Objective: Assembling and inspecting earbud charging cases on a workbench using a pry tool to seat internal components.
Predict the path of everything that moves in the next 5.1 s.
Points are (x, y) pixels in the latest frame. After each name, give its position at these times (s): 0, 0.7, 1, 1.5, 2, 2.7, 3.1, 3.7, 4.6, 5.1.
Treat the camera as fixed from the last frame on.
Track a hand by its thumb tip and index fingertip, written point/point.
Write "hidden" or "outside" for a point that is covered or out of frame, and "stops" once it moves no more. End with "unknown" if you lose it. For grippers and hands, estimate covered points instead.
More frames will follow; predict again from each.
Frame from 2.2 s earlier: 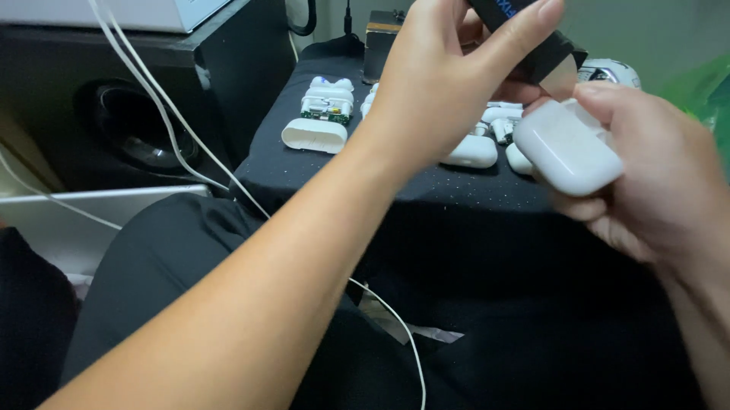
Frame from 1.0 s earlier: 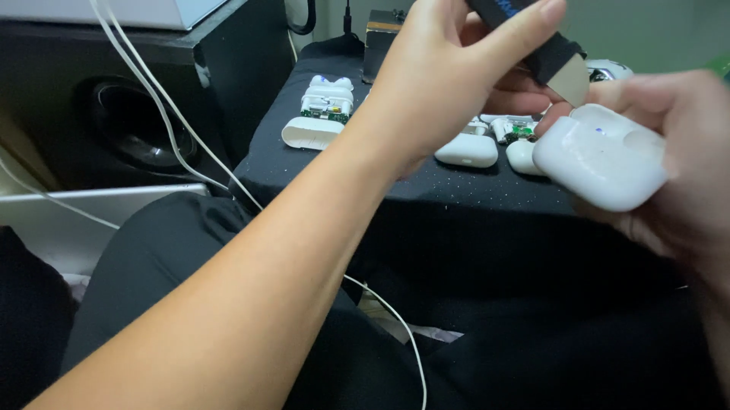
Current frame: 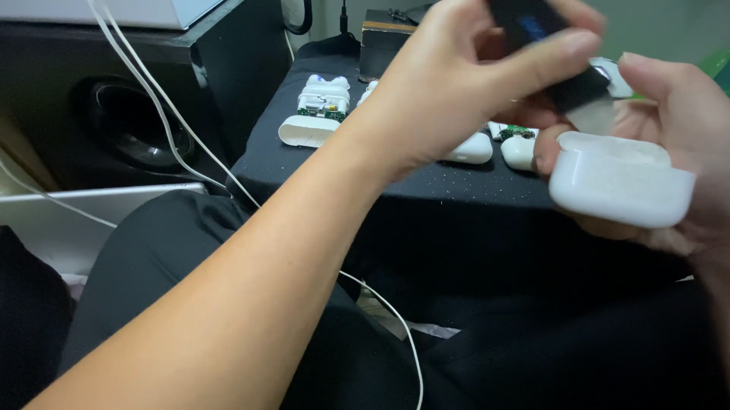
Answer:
black iFixit pry tool: (553, 57) (523, 65) (508, 43) (511, 60) (497, 53) (479, 52) (481, 45) (483, 47) (481, 44) (474, 44)
white charging case shell: (619, 188) (605, 186) (620, 138) (593, 115) (583, 85) (560, 75) (565, 75) (560, 78) (556, 78) (551, 77)
white case lid: (614, 147) (603, 117) (625, 84) (656, 46) (651, 90) (627, 123) (639, 130) (639, 130) (639, 130) (627, 125)
white earbud: hidden hidden hidden hidden (682, 79) (662, 110) (698, 105) (609, 108) (598, 112) (598, 112)
white earbud: hidden hidden hidden hidden (691, 102) hidden hidden hidden hidden (621, 114)
case insert with red circuit board: hidden (591, 142) (601, 124) (620, 86) (615, 59) (590, 51) (595, 50) (591, 57) (586, 54) (579, 55)
left hand: (578, 51)/(589, 32) (561, 49)/(570, 64) outside/(501, 20) (595, 65)/(577, 116) (566, 48)/(578, 79) (547, 39)/(555, 64) (552, 37)/(561, 59) (551, 36)/(560, 64) (551, 38)/(556, 64) (544, 38)/(546, 63)
right hand: (617, 56)/(538, 137) (601, 58)/(527, 120) (637, 46)/(568, 105) (619, 46)/(579, 70) (688, 54)/(632, 60) (634, 119)/(618, 112) (668, 107)/(647, 99) (614, 118)/(616, 101) (621, 104)/(612, 100) (631, 127)/(634, 123)

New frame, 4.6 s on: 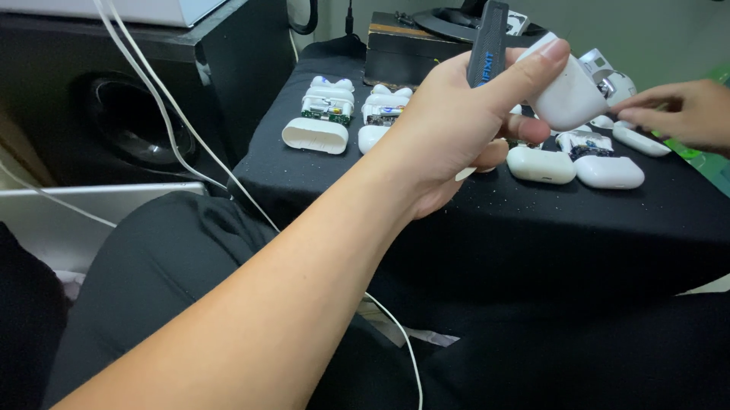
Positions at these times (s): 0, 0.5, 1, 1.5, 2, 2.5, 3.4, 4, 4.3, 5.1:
black iFixit pry tool: (488, 51) (481, 51) (483, 53) (481, 51) (480, 58) (479, 67) (558, 46) (563, 36) (563, 43) (508, 56)
white charging case shell: (563, 89) (558, 88) (562, 88) (570, 76) (581, 62) (621, 103) (600, 137) (602, 141) (607, 140) (606, 133)
white case lid: (641, 140) (629, 135) (623, 139) (622, 137) hidden hidden hidden hidden hidden hidden
case insert with red circuit board: (594, 66) (587, 66) (591, 64) (594, 42) (588, 35) (622, 81) (604, 128) (608, 134) (610, 133) (619, 128)
left hand: (561, 48)/(563, 75) (553, 48)/(553, 73) (555, 46)/(556, 67) (557, 45)/(562, 56) (577, 73)/(548, 45) outside/(496, 55) (605, 56)/(588, 43) (605, 40)/(562, 72) (614, 58)/(604, 39) (541, 37)/(540, 32)
right hand: (624, 114)/(614, 110) (632, 137)/(636, 134) (637, 120)/(632, 120) (635, 137)/(637, 119) (616, 44)/(527, 41) (646, 70)/(613, 53) (622, 81)/(585, 93) (596, 107)/(576, 117) (609, 112)/(599, 132) (607, 88)/(582, 118)

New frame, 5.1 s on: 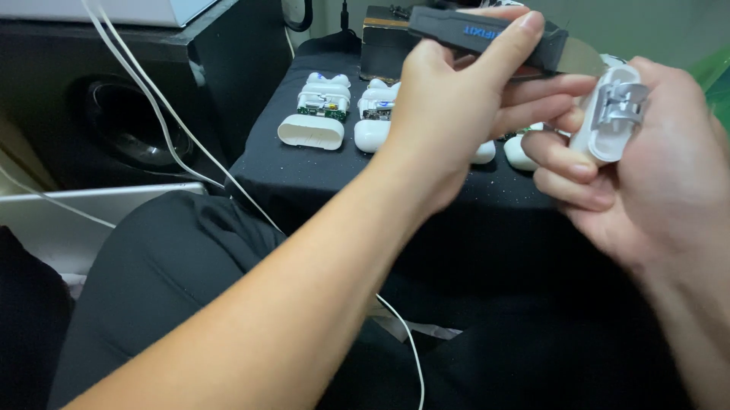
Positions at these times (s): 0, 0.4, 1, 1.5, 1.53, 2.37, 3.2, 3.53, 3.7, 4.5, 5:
black iFixit pry tool: (502, 42) (536, 36) (557, 44) (518, 60) (515, 62) (589, 86) (492, 34) (455, 30) (459, 32) (512, 41) (507, 34)
white charging case shell: (605, 117) (592, 146) (619, 146) (596, 167) (595, 168) (612, 159) (601, 128) hidden hidden hidden (692, 168)
case insert with red circuit board: (618, 112) (602, 140) (630, 138) (602, 161) (600, 162) (612, 141) (628, 38) (574, 27) (577, 31) (602, 84) (673, 119)
left hand: (534, 21)/(534, 16) (558, 33)/(554, 20) (574, 49)/(591, 20) (553, 70)/(562, 62) (550, 68)/(558, 65) (577, 142)/(582, 124) (571, 43)/(584, 44) (525, 27)/(536, 32) (531, 31)/(535, 53) (571, 84)/(564, 101) (528, 69)/(532, 87)
right hand: (605, 71)/(579, 103) (572, 115)/(547, 127) (576, 129)/(567, 155) (573, 156)/(542, 177) (572, 159)/(544, 182) (575, 134)/(564, 144) (593, 101)/(564, 124) unknown

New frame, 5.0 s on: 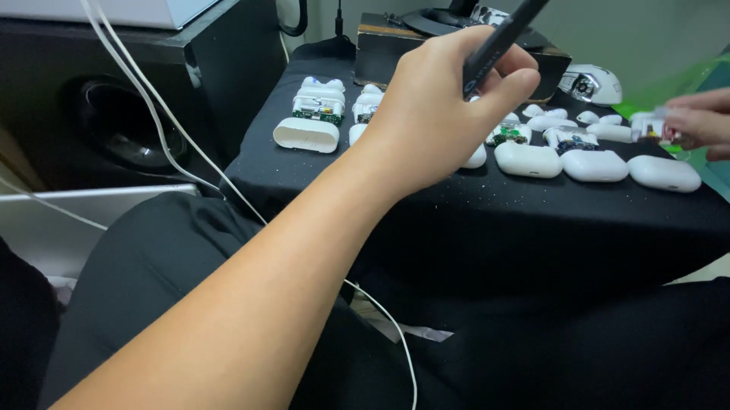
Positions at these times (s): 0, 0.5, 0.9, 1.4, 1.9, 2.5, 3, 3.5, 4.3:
black iFixit pry tool: (502, 43) (507, 46) (508, 47) (605, 88) (437, 0) (389, 23) (382, 21) stops
case insert with red circuit board: (655, 128) (636, 147) (653, 145) stops
white charging case shell: (306, 136) (306, 136) (306, 136) (306, 136) (306, 136) (306, 136) (306, 136) (334, 133) (343, 63)
left hand: (522, 76)/(526, 94) (519, 81)/(527, 96) (517, 91)/(526, 88) (562, 136)/(554, 105) (414, 13)/(417, 31) (376, 1)/(360, 23) (319, 71)/(307, 81) (340, 126)/(298, 133) (349, 83)/(323, 88)
right hand: (688, 134)/(657, 105) (646, 134)/(639, 131) (650, 125)/(661, 128) (608, 70)/(603, 75) (667, 82)/(645, 75) (611, 109)/(599, 110) (581, 103)/(581, 136) (584, 109)/(585, 141) (559, 119)/(556, 147)

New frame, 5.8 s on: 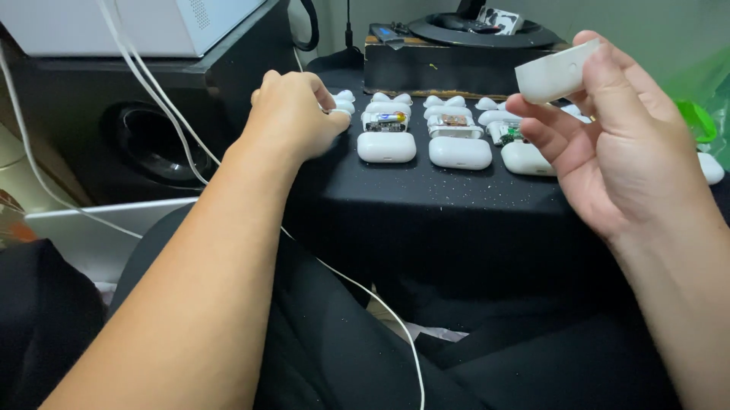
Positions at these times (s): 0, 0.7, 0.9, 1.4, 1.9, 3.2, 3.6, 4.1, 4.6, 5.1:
white charging case shell: (555, 73) (564, 72) (552, 76) (511, 94) (510, 97) (496, 103) (499, 114) (497, 109) (498, 90) (508, 93)
case insert with green circuit board: (339, 117) (326, 88) (342, 24) (437, 55) (428, 50) (471, 76) (477, 88) (490, 85) (499, 65) (507, 70)
left hand: (341, 116)/(333, 107) (335, 91)/(325, 85) (346, 28)/(341, 20) (433, 74)/(436, 14) (432, 71)/(427, 12) (460, 111)/(473, 70) (465, 124)/(475, 83) (468, 123)/(486, 89) (494, 128)/(484, 81) (500, 127)/(484, 102)
right hand: (594, 50)/(578, 42) (607, 44)/(574, 43) (587, 53)/(559, 44) (541, 73)/(517, 62) (538, 75)/(517, 63) (513, 77)/(476, 72) (511, 87)/(478, 79) (516, 84)/(491, 81) (525, 80)/(528, 68) (518, 109)/(528, 80)

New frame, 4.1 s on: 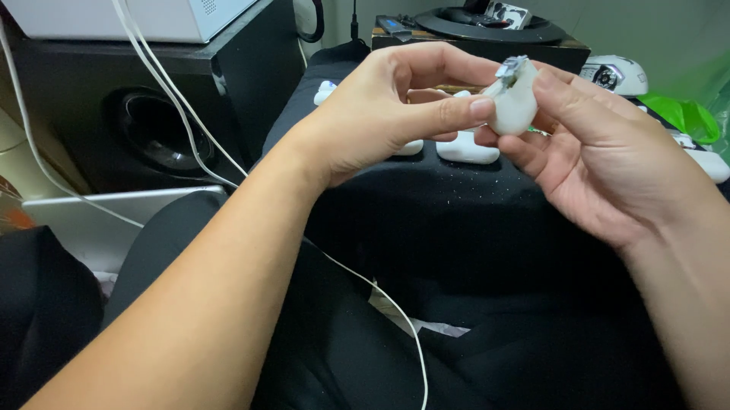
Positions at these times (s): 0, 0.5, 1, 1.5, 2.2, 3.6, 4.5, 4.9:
white charging case shell: (513, 102) (515, 83) (525, 87) (514, 80) (512, 101) (544, 113) (555, 99) (562, 97)
case insert with green circuit board: (509, 77) (519, 58) (527, 63) (520, 61) (506, 80) (547, 101) (560, 90) (568, 87)
white case lid: (323, 99) (323, 99) (323, 99) (323, 99) (323, 99) (323, 99) (334, 110) (335, 110)
white earbud: (352, 86) (352, 86) (352, 86) (352, 86) (352, 86) (352, 86) (352, 86) (345, 58)
left hand: (488, 115)/(505, 81) (513, 121)/(503, 73) (520, 120)/(503, 95) (524, 99)/(494, 68) (497, 71)/(490, 91) (334, 87)/(313, 95) (374, 55)/(355, 74) (405, 39)/(391, 60)
right hand: (534, 78)/(507, 75) (545, 73)/(545, 63) (535, 103)/(545, 74) (534, 89)/(525, 57) (529, 95)/(518, 55) (561, 82)/(506, 69) (577, 73)/(533, 51) (585, 72)/(546, 48)

